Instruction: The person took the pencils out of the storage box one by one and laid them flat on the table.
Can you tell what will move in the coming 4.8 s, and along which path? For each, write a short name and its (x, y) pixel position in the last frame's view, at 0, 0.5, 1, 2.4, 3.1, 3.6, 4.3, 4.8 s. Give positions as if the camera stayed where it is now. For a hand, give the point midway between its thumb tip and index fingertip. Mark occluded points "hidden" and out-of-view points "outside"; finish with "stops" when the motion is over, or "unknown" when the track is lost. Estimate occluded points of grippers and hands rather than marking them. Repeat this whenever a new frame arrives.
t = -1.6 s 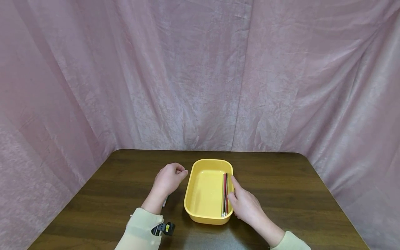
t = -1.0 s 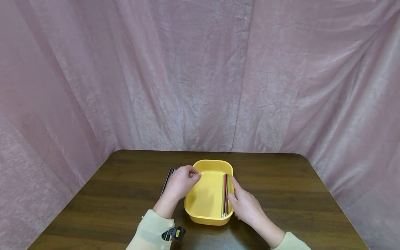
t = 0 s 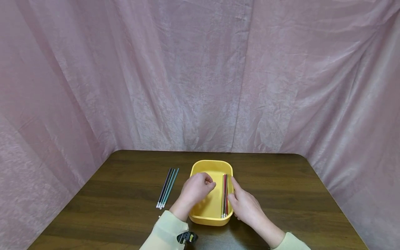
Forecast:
left hand: (210, 183) (214, 188) (218, 192) (221, 197) stops

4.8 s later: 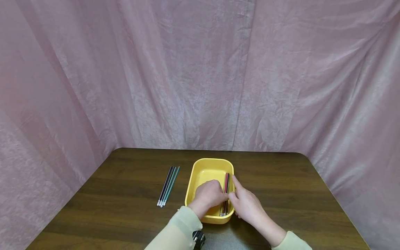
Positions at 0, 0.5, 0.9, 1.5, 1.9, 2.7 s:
black pencil: (227, 194) (223, 194) (223, 193) (218, 188) (214, 178) (206, 169)
left hand: (222, 196) (221, 196) (221, 195) (214, 189) (210, 182) (202, 171)

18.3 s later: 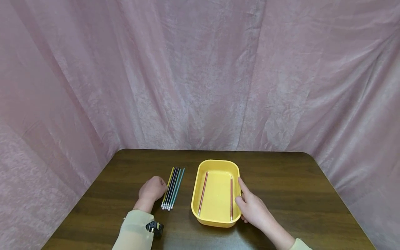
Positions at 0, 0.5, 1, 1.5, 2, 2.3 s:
left hand: (162, 189) (163, 190) (165, 186) (174, 181) (185, 176) (193, 178)

